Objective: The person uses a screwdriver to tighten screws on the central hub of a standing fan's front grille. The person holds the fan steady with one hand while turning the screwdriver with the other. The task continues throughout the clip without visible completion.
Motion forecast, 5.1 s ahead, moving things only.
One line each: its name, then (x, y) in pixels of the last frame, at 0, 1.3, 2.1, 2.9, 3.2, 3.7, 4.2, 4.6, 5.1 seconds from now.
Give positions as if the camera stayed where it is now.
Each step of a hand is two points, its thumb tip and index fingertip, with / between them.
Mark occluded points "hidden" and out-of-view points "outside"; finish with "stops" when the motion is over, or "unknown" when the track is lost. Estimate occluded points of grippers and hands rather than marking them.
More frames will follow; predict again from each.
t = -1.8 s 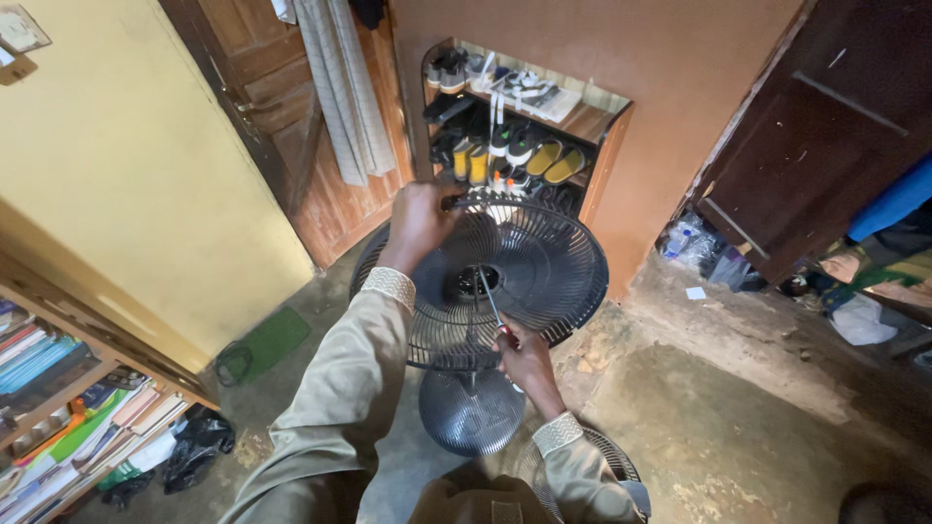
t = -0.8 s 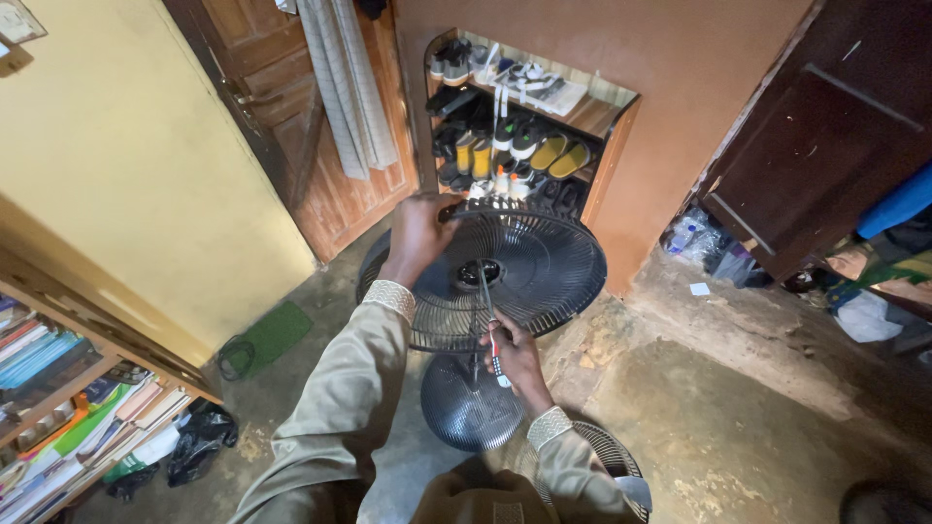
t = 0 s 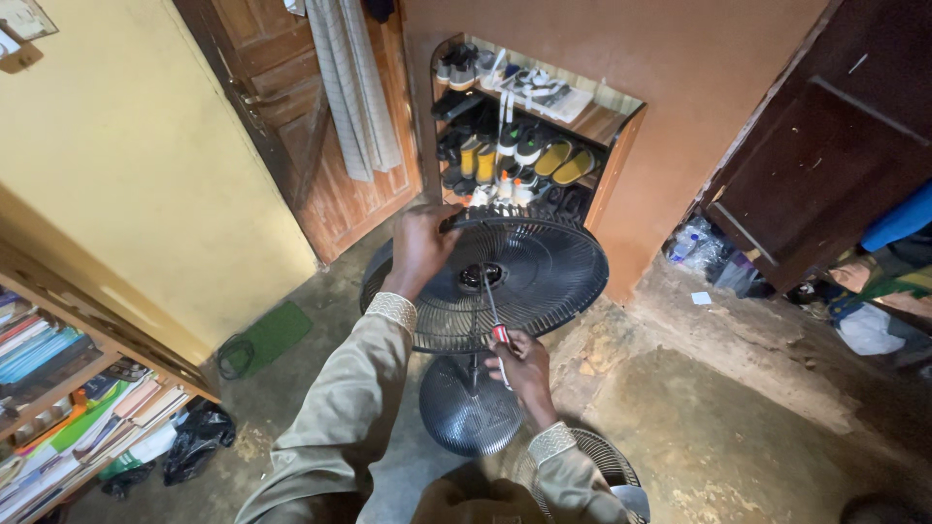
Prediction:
right hand: (497, 340)/(499, 334) (490, 347)/(490, 347) (488, 352)/(490, 356) (499, 343)/(494, 353) (506, 343)/(490, 352) (484, 350)/(491, 356) (497, 345)/(498, 351) (492, 347)/(493, 355) (505, 342)/(490, 352)

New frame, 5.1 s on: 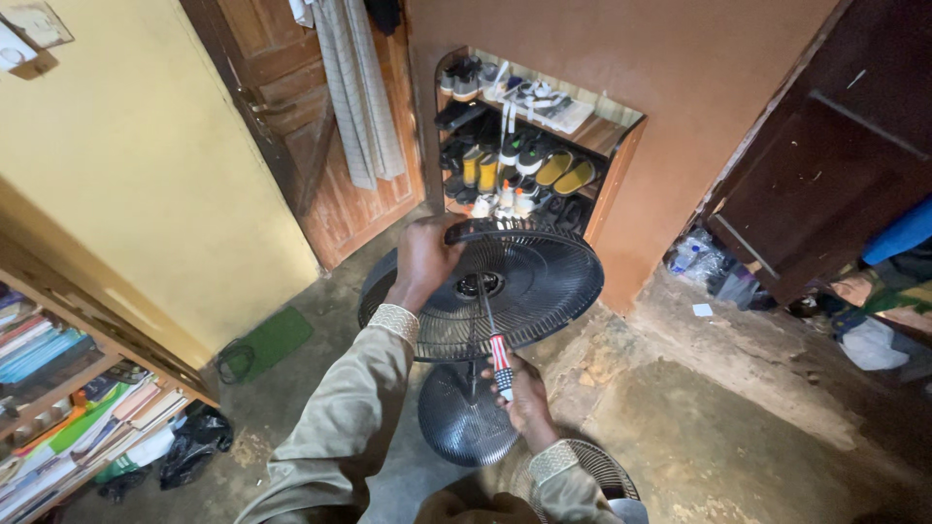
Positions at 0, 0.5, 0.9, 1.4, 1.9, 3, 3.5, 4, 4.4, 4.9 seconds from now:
left hand: (464, 241)/(464, 215) (464, 239)/(463, 216) (460, 244)/(461, 220) (462, 249)/(459, 222) (473, 235)/(452, 218) (486, 296)/(491, 312) (483, 295)/(485, 304) (488, 297)/(493, 311) stops
right hand: (509, 351)/(494, 360) (505, 355)/(492, 360) (513, 353)/(501, 362) (515, 351)/(506, 356) (500, 358)/(499, 357) (493, 360)/(500, 356) (488, 358)/(487, 358) (502, 350)/(485, 355) (494, 361)/(484, 362) (487, 357)/(476, 363)

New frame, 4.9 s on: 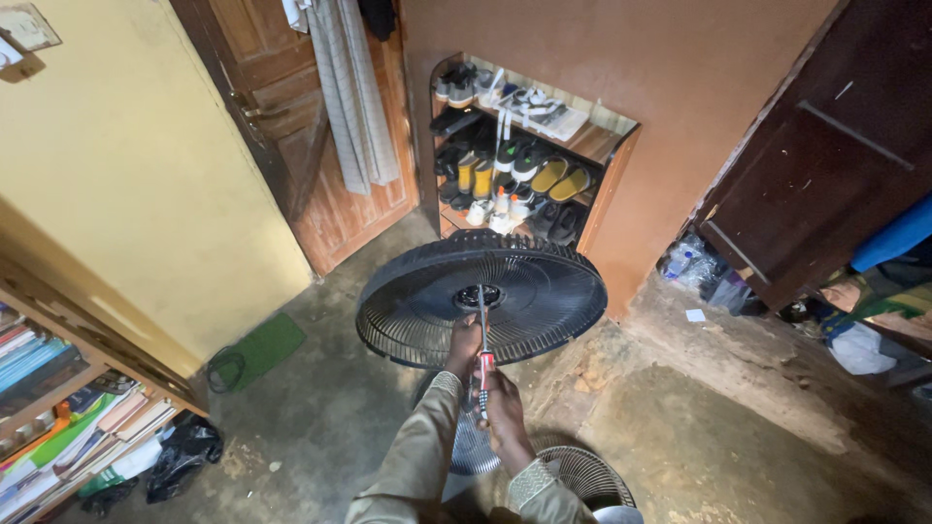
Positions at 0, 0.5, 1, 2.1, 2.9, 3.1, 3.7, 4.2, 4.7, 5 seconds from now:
right hand: (486, 367)/(474, 373) (491, 371)/(482, 379) (502, 369)/(488, 373) (502, 368)/(486, 371) (485, 372)/(483, 369) (493, 369)/(485, 375) (491, 371)/(489, 374) (490, 370)/(489, 376) (506, 357)/(484, 357) (490, 372)/(487, 374)

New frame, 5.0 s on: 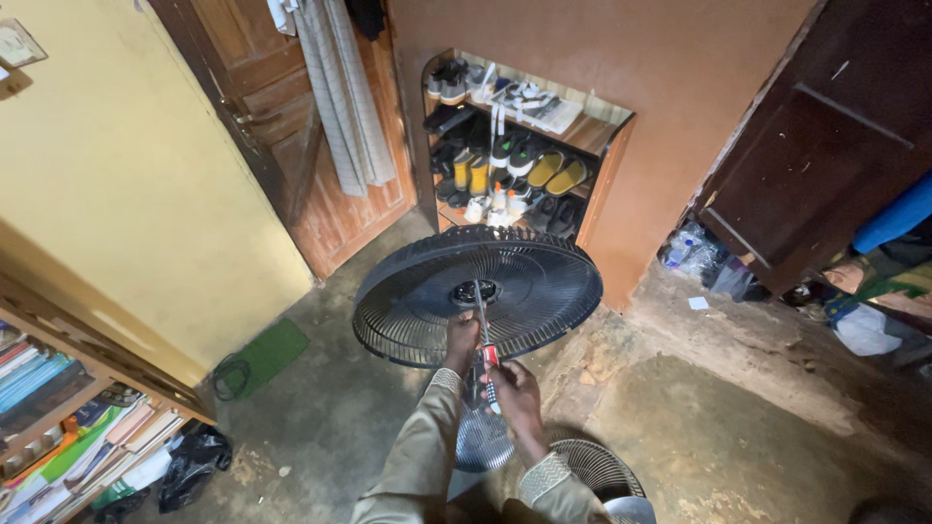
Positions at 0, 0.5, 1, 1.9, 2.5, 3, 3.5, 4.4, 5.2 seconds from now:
left hand: (482, 310)/(488, 311) (483, 305)/(485, 321) (486, 306)/(490, 323) (483, 309)/(487, 327) (481, 309)/(487, 323) (482, 310)/(486, 325) stops
right hand: (490, 368)/(487, 370) (496, 355)/(490, 357) (484, 366)/(497, 364) (497, 362)/(499, 361) (507, 357)/(490, 358) (499, 367)/(508, 357) (484, 366)/(491, 365) (513, 361)/(498, 368) (512, 356)/(498, 363)

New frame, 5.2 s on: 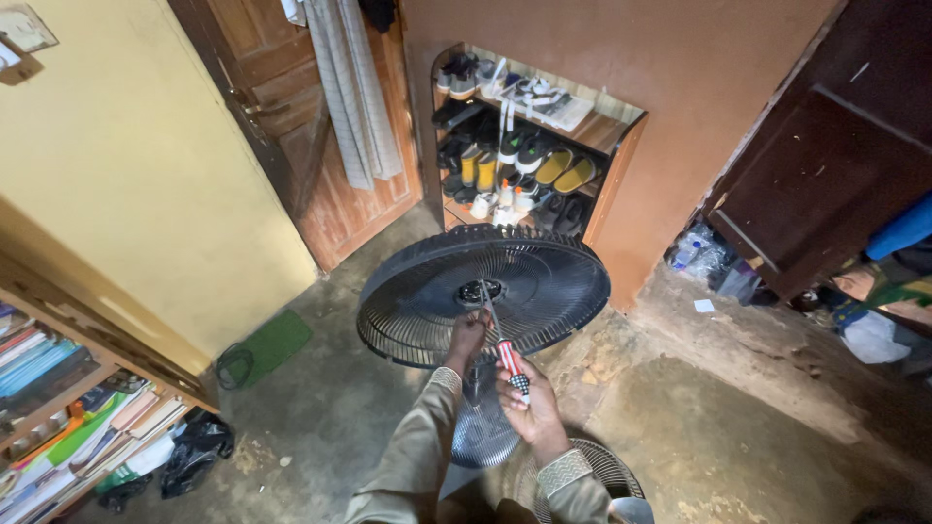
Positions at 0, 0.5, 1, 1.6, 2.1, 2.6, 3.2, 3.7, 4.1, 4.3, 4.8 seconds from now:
right hand: (519, 355)/(504, 360) (499, 364)/(514, 350) (514, 357)/(496, 351) (497, 367)/(502, 365) (500, 363)/(500, 372) (518, 353)/(498, 365) (511, 361)/(502, 363) (502, 359)/(515, 357) (517, 353)/(498, 361) (499, 363)/(505, 367) (515, 359)/(495, 367)

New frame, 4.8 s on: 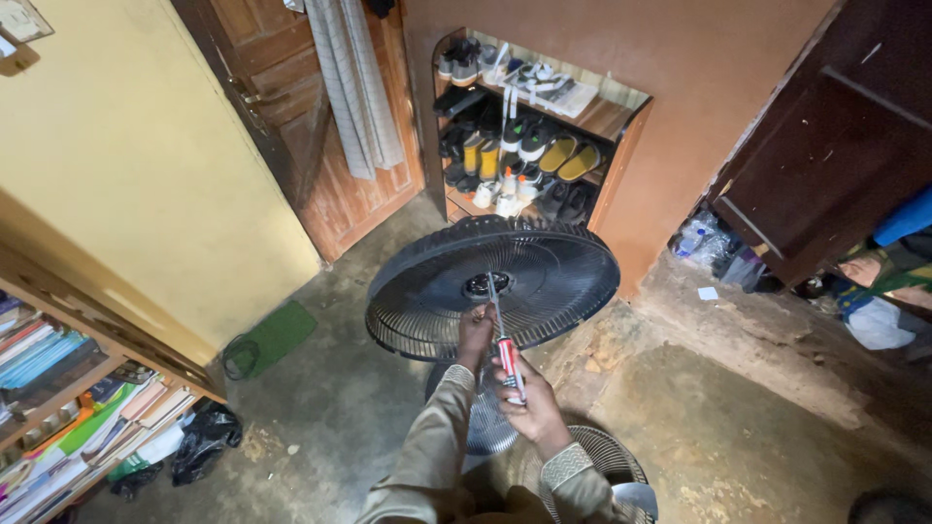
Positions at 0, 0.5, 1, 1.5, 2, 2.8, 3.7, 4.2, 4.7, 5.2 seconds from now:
right hand: (519, 353)/(498, 361) (506, 364)/(509, 370) (501, 364)/(515, 360) (510, 360)/(502, 359) (511, 357)/(488, 360) (516, 345)/(499, 360) (490, 363)/(508, 364) (520, 347)/(500, 357) (504, 358)/(505, 361) (492, 359)/(503, 363)

